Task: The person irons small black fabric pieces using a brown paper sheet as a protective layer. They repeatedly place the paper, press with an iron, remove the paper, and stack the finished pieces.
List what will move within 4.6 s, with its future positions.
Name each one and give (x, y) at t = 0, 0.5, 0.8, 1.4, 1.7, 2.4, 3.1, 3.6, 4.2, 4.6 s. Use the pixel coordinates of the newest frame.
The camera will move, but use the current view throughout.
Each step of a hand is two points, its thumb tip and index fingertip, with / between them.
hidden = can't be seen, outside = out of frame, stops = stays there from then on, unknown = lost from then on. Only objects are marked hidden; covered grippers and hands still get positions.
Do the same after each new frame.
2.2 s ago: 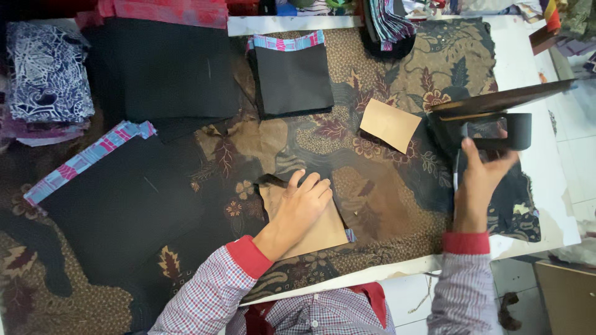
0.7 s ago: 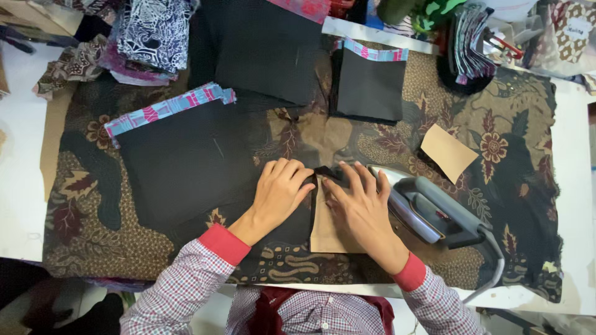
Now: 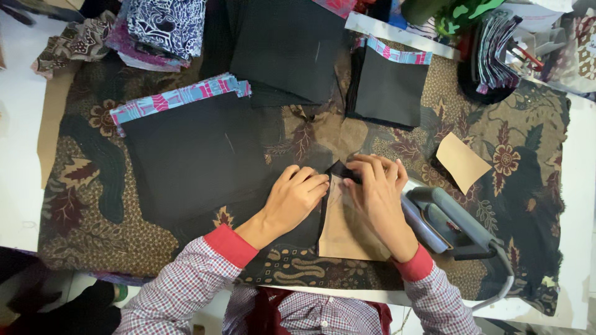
clothes iron: (445, 221) (445, 221) (445, 221) (445, 221) (445, 221) (382, 172) (396, 199) (466, 229) (565, 187) (565, 187)
small brown paper piece: (463, 163) (463, 163) (463, 163) (463, 163) (463, 163) (463, 163) (463, 163) (463, 163) (463, 163) (425, 159)
black fabric piece with blue-pink trim: (337, 172) (335, 166) (326, 169) (355, 173) (357, 177) (339, 190) (357, 213) (406, 204) (417, 213) (417, 213)
left hand: (320, 194)/(325, 186) (324, 198)/(327, 185) (326, 209)/(327, 182) (326, 208)/(331, 172) (329, 211)/(330, 181) (330, 215)/(325, 193) (324, 205)/(334, 188) (328, 209)/(336, 192) (344, 247)/(349, 234) (350, 261)/(354, 241)
right hand: (347, 180)/(352, 162) (332, 170)/(342, 160) (334, 176)/(334, 167) (335, 199)/(331, 179) (410, 197)/(451, 181) (359, 180)/(394, 173) (373, 207)/(402, 196) (467, 225)/(470, 211) (487, 213)/(509, 210) (440, 202)/(432, 165)

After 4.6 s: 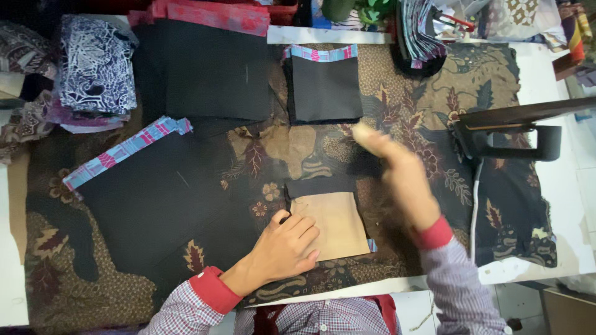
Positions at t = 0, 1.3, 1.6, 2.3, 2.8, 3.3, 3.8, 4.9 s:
clothes iron: (510, 130) (510, 130) (510, 130) (510, 130) (510, 130) (510, 130) (510, 130) (463, 182)
large brown paper sheet: (332, 225) (332, 225) (332, 225) (338, 233) (427, 184) stops
small brown paper piece: (370, 139) (302, 206) (392, 181) (436, 185) stops
black fabric piece with blue-pink trim: (321, 186) (321, 186) (321, 186) (339, 203) (354, 230) (348, 226) (405, 256) (351, 205)
left hand: (315, 256)/(315, 235) (324, 267)/(311, 240) (309, 265)/(309, 243) (287, 249)/(296, 227) (290, 263)/(291, 257) (294, 262)/(302, 251) (325, 252)/(328, 236) (298, 196)/(294, 193)
right hand: (391, 176)/(371, 143) (310, 222)/(297, 199) (391, 199)/(387, 181) (383, 258)/(375, 249) (413, 232)/(413, 225) (360, 267)/(362, 243) (424, 221)/(414, 212) (458, 184)/(488, 190)

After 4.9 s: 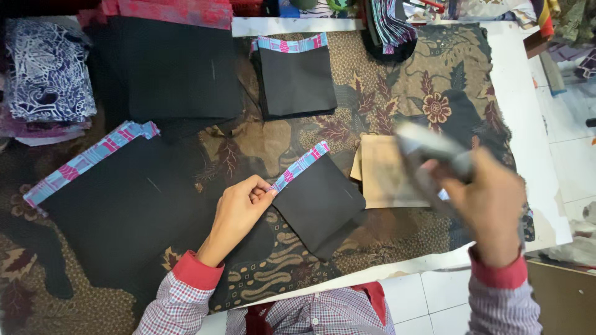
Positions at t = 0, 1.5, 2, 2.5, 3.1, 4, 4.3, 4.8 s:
clothes iron: (438, 167) (468, 82) stops
black fabric piece with blue-pink trim: (319, 200) (318, 200) (321, 205) (317, 112) (302, 68) (301, 66) (303, 58) (302, 61)
left hand: (273, 193)/(269, 191) (271, 196)/(266, 192) (274, 195)/(268, 191) (270, 83)/(270, 85) (265, 30)/(260, 38) (262, 29)/(253, 21) (265, 39)/(252, 34) (293, 108)/(293, 90)
right hand: (432, 169)/(461, 173) (460, 103)/(466, 95) (318, 162)/(326, 151) (347, 77)/(344, 82) (329, 30)/(328, 37) (325, 29)/(337, 37) (343, 38)/(352, 34) (341, 96)/(340, 90)

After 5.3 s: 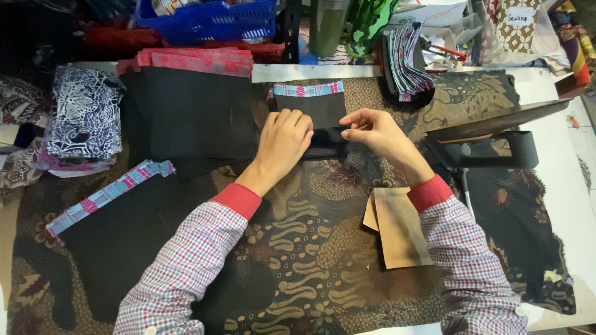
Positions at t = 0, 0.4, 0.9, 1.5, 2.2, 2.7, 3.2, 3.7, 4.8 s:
large brown paper sheet: (406, 228) (406, 228) (406, 228) (406, 228) (406, 228) (426, 223) (427, 210) (431, 222) (319, 271)
black fabric piece with blue-pink trim: (315, 112) (310, 123) (307, 126) (304, 139) stops
black fabric piece with blue-pink trim: (121, 233) (121, 233) (121, 233) (121, 233) (121, 233) (124, 253) (126, 256) (125, 296) (283, 290)
left hand: (310, 134)/(307, 131) (287, 154)/(286, 148) (277, 161)/(277, 159) (262, 112)/(257, 106) (291, 165)/(284, 127) (100, 209)/(92, 198) (106, 216)/(95, 214) (107, 234)/(95, 232) outside/(338, 322)
right hand: (347, 133)/(344, 124) (350, 150)/(348, 142) (349, 156)/(343, 150) (333, 173)/(325, 154) (328, 217)/(323, 179) (383, 244)/(396, 208) (439, 232)/(462, 218) (445, 243)/(482, 217) (354, 231)/(343, 222)

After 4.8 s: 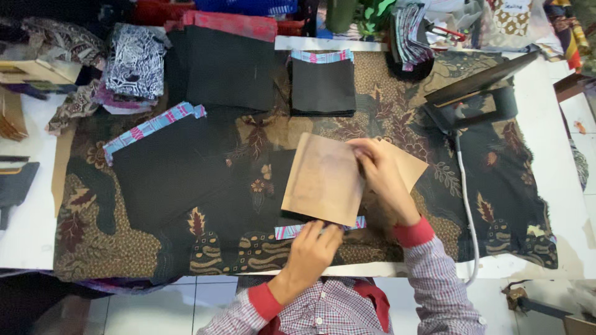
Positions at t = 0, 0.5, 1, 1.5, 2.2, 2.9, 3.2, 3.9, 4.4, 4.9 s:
large brown paper sheet: (324, 180) (313, 194) (317, 187) (316, 186) (313, 187) (310, 189) (310, 190) (311, 192) (313, 191) (315, 188)
black fabric piece with blue-pink trim: (291, 209) (274, 193) (276, 193) (277, 198) (278, 208) stops
left hand: (336, 245)/(337, 233) (286, 219)/(281, 174) (289, 227)/(281, 172) (292, 232)/(281, 170) (288, 234)/(281, 173) (285, 235)/(282, 174) (286, 237)/(282, 172) (290, 235)/(284, 170) stops
right hand: (357, 153)/(348, 146) (332, 166)/(322, 153) (353, 213)/(351, 193) (347, 214)/(344, 192) (355, 226)/(346, 197) (352, 225)/(343, 198) (352, 226)/(343, 197) (353, 225)/(344, 199) (355, 225)/(344, 198) (356, 222)/(346, 194)

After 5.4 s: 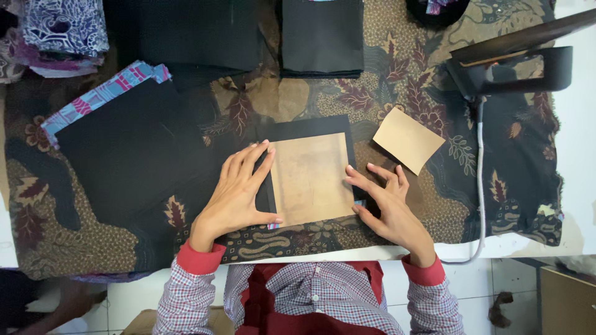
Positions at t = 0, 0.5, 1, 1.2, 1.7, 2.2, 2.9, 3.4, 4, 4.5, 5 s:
clothes iron: (512, 61) (512, 61) (512, 61) (512, 61) (512, 61) (512, 61) (512, 61) (512, 61) (402, 201) (369, 209) (359, 175)
large brown paper sheet: (312, 180) (310, 180) (310, 181) (310, 179) (304, 171) (305, 168) (308, 168) (309, 166) (308, 168) (303, 170) (301, 169)
black fabric piece with blue-pink trim: (265, 191) (265, 191) (265, 191) (265, 191) (351, 170) (351, 167) (347, 149) (349, 147) (346, 148) (339, 147) (303, 124)
left hand: (282, 224)/(272, 150) (280, 223)/(270, 151) (284, 223)/(271, 153) (295, 216)/(292, 158) (320, 205)/(339, 171) (320, 200)/(339, 170) (324, 203)/(353, 178) (322, 202)/(350, 178) (322, 204)/(345, 178) (318, 207)/(339, 183) (312, 183)/(321, 160)
right hand: (356, 210)/(347, 179) (354, 213)/(346, 181) (356, 211)/(346, 184) (355, 210)/(344, 184) (350, 209)/(370, 182) (351, 210)/(367, 194) (370, 196)/(371, 182) (504, 87)/(556, 80) (412, 182)/(436, 183) (374, 193)/(400, 200) (362, 159)/(389, 164)

